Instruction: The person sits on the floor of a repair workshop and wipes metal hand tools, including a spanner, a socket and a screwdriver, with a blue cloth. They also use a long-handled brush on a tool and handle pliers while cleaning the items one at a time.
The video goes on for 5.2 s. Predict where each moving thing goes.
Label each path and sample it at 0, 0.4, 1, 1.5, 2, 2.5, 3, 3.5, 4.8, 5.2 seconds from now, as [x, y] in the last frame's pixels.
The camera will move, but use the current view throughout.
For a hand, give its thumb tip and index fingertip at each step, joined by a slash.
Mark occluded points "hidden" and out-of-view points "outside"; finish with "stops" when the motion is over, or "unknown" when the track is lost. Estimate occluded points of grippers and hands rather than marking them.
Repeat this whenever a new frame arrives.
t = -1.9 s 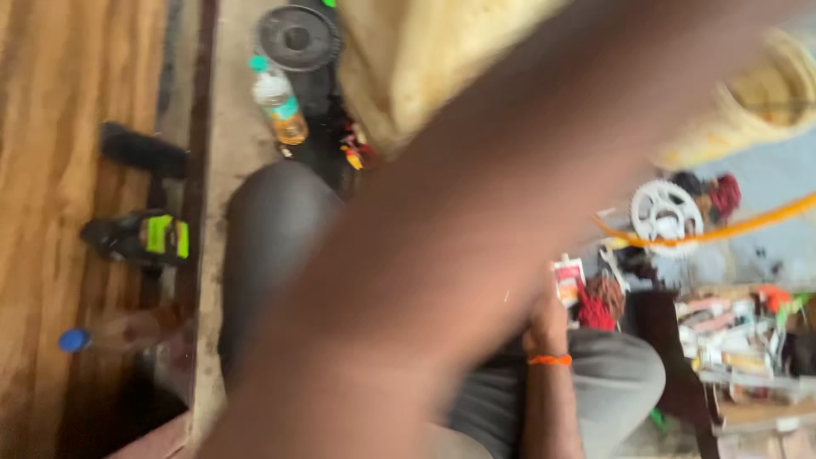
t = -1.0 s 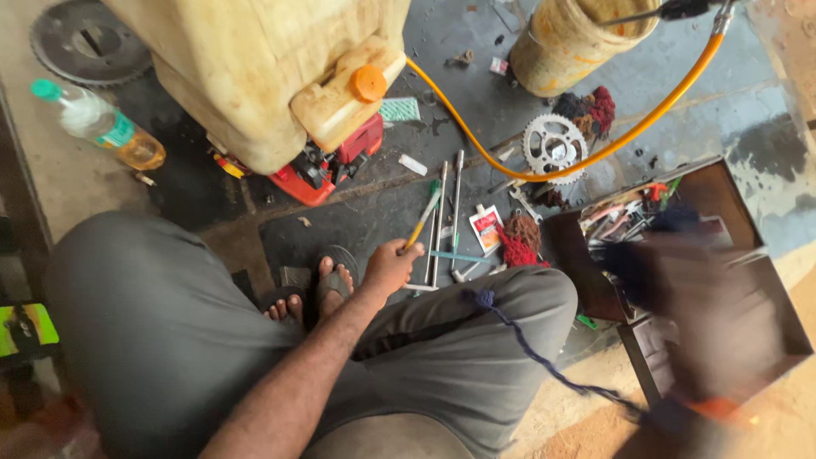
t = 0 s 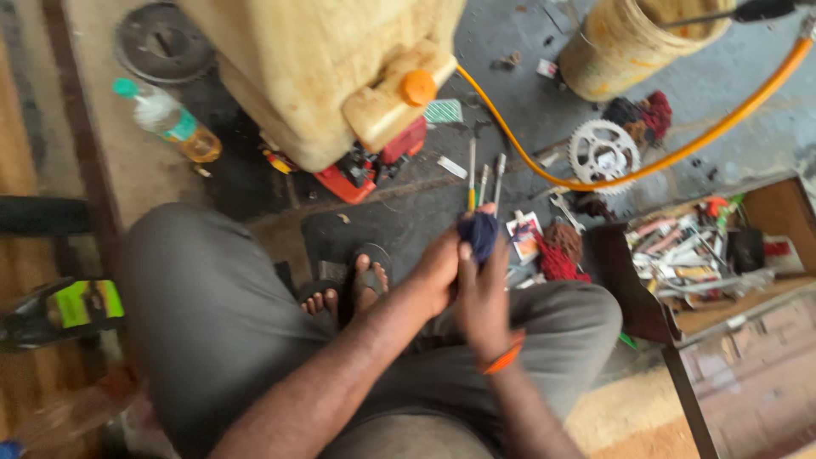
dark blue cloth: [478, 235] [467, 272] [477, 281] [465, 283] [484, 281] [457, 288] [475, 264] [597, 306] [572, 278] [452, 233]
yellow-handled flat metal tool: [472, 187] [463, 208] [460, 205] [456, 217] [471, 223] [440, 209] [482, 217] [606, 256] [575, 231] [454, 194]
left hand: [461, 213]/[490, 214] [462, 216]/[493, 225] [467, 224]/[483, 237] [469, 238]/[484, 253] [476, 250]/[488, 263] [444, 226]/[460, 238] [427, 227]/[442, 236] [260, 140]/[270, 135] [265, 145]/[277, 156] [398, 208]/[413, 222]
right hand: [470, 248]/[484, 225] [459, 277]/[467, 261] [471, 294]/[468, 280] [457, 293]/[461, 270] [484, 289]/[484, 272] [449, 289]/[447, 282] [476, 266]/[469, 260] [570, 301]/[588, 295] [549, 278]/[565, 274] [444, 235]/[446, 231]

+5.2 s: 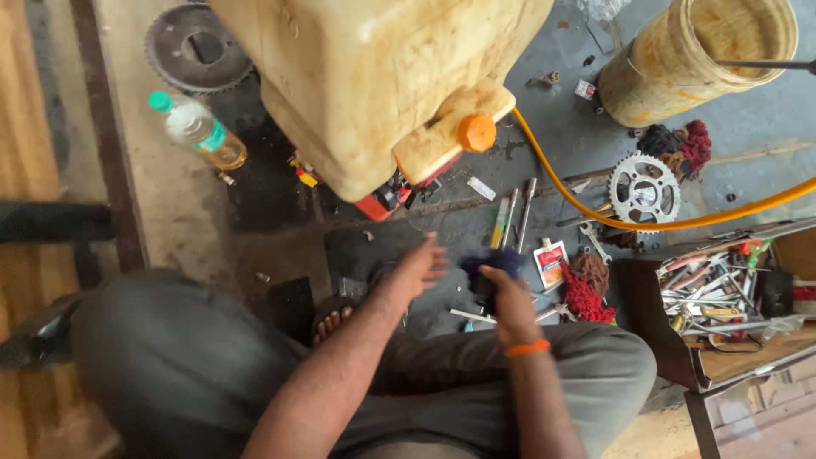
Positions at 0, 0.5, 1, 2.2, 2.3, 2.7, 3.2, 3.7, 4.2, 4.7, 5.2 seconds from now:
dark blue cloth: [493, 270] [531, 299] [522, 296] [553, 284] [580, 292] [538, 283] [495, 341] [641, 353] [688, 282] [491, 254] [478, 338]
yellow-handled flat metal tool: [498, 229] [461, 249] [491, 251] [532, 305] [534, 321] [512, 318] [507, 264] [701, 289] [734, 303] [770, 317] [770, 317]
long green-handled screwdriver: [500, 245] [500, 245] [500, 245] [500, 245] [500, 245] [500, 245] [500, 245] [500, 245] [500, 245] [499, 241] [468, 287]
left hand: [435, 235]/[448, 249] [470, 252]/[476, 260] [486, 256]/[495, 253] [519, 309]/[505, 305] [511, 324]/[497, 320] [500, 322]/[485, 322] [483, 287]/[486, 280] [486, 307]/[482, 291] [417, 273]/[402, 233] [437, 298]/[424, 272] [466, 219]/[432, 198]
right hand: [486, 272]/[487, 266] [542, 286]/[520, 281] [531, 289]/[521, 286] [561, 276]/[556, 263] [595, 278]/[588, 270] [555, 274]/[550, 265] [491, 325]/[484, 313] [658, 334]/[639, 328] [670, 279]/[689, 286] [485, 271]/[495, 274] [469, 334]/[462, 322]

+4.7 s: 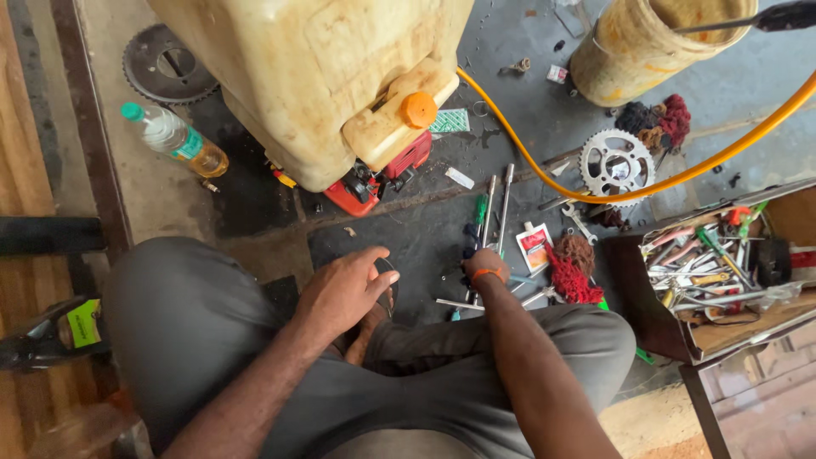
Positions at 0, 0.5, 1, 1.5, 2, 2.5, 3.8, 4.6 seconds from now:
dark blue cloth: [471, 242] [441, 317] [416, 301] [429, 366] [400, 359] [428, 385] [541, 272] [514, 288]
long green-handled screwdriver: [478, 229] [419, 273] [407, 293] [359, 289] [366, 317] [358, 254] [516, 330] [462, 285]
left hand: [394, 277]/[383, 254] [419, 200]/[390, 184] [425, 198]/[421, 217] [322, 157]/[344, 187] [360, 181]/[375, 206] [359, 215]/[378, 227] [488, 325]/[497, 307] [438, 285]/[454, 284]
right hand: [465, 260]/[476, 262] [432, 313]/[427, 303] [424, 281]/[416, 282] [419, 352]/[412, 366] [395, 349]/[384, 356] [412, 375]/[408, 373] [560, 272]/[556, 258] [518, 287]/[513, 255]

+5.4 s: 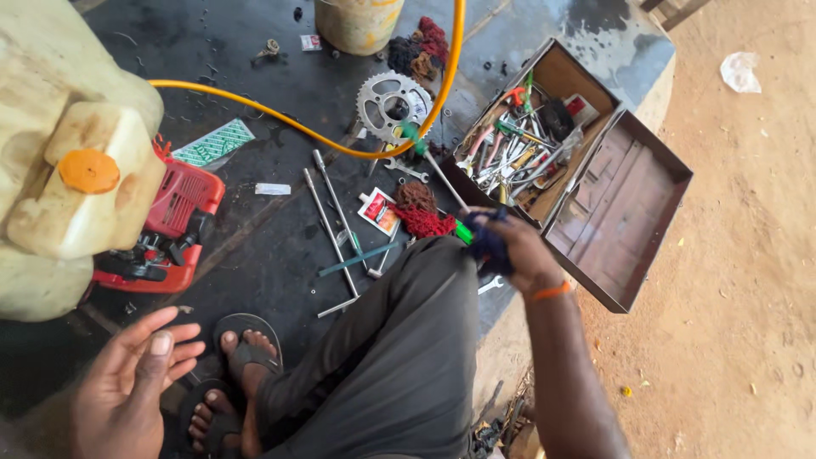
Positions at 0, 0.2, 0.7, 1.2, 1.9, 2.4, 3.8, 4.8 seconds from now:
dark blue cloth: [490, 242] [501, 241] [541, 205] [517, 172] [408, 225] [319, 269] [369, 222] [340, 378]
long green-handled screwdriver: [437, 170] [438, 199] [509, 164] hidden hidden hidden hidden hidden
T-handle socket wrench with blue handle: [339, 208] [339, 208] [339, 208] [339, 208] [334, 203] [299, 222] [332, 306] [195, 379]
left hand: [168, 337]/[176, 311] [169, 339]/[176, 314] [169, 335]/[176, 311] [203, 326]/[206, 302] [203, 319]/[203, 310] [266, 307]/[231, 289] [340, 414]/[322, 386] [27, 351]/outside
right hand: [483, 218]/[467, 211] [494, 221]/[479, 216] [543, 182]/[529, 178] [525, 143]/[516, 153] [351, 241]/[358, 236] [314, 240]/[299, 244] [373, 197]/[368, 197] [347, 391]/[328, 353]

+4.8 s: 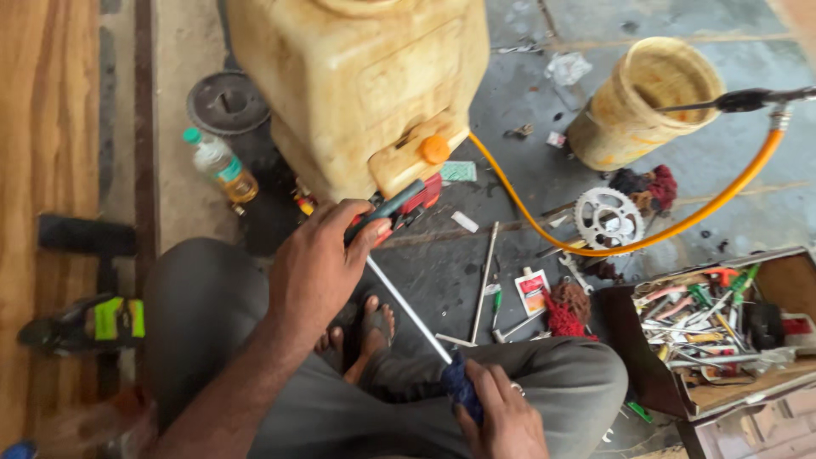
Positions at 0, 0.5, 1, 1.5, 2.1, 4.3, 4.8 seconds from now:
dark blue cloth: [462, 386] [443, 369] [602, 347] [486, 307] [508, 407] [684, 451] [718, 368]
T-handle socket wrench with blue handle: [405, 303] [446, 291] [463, 257] [399, 374] [387, 347] [700, 386] [739, 339]
left hand: [385, 222]/[369, 206] [434, 230]/[461, 251] [450, 257]/[456, 270] [481, 381]/[467, 376] [474, 344]/[453, 342] unknown
right hand: [457, 401]/[468, 360] [434, 382]/[460, 348] [624, 360]/[609, 309] [480, 305]/[493, 272] [507, 413]/[490, 376] [681, 428]/[680, 428] [707, 347]/[712, 353]

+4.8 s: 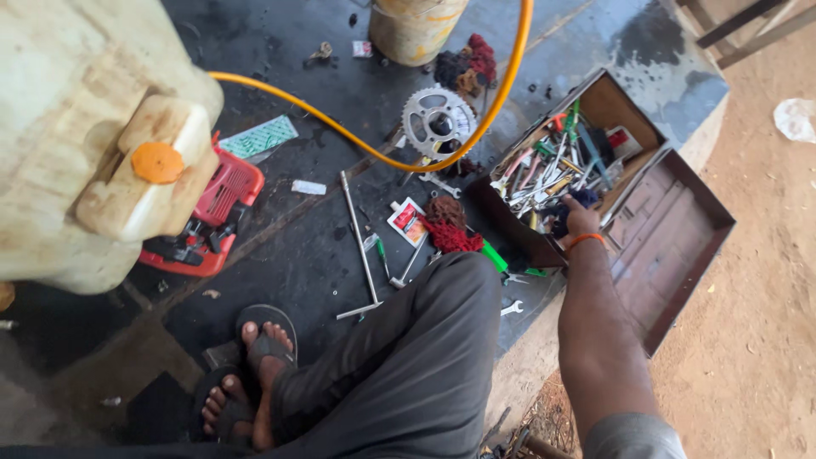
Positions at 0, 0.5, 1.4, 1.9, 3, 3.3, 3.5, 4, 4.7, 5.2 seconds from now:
dark blue cloth: [576, 208] [458, 209] [336, 253] [285, 370] [349, 442] [342, 440] [389, 432] [307, 343] [389, 340] [323, 350]
T-handle socket wrench with blue handle: [583, 175] [547, 191] stops
all-silver T-handle socket wrench: [360, 238] [360, 238] [329, 222] [272, 323] outside [170, 416] [174, 410] [284, 343] [348, 332] [335, 320]
right hand: [563, 195]/[568, 197] [437, 210]/[447, 212] [315, 241]/[319, 244] [258, 362]/[258, 365] outside/[328, 436] outside/[327, 431] [389, 452]/[370, 417] [289, 424]/[289, 305] [402, 361]/[371, 316] [317, 343]/[304, 310]

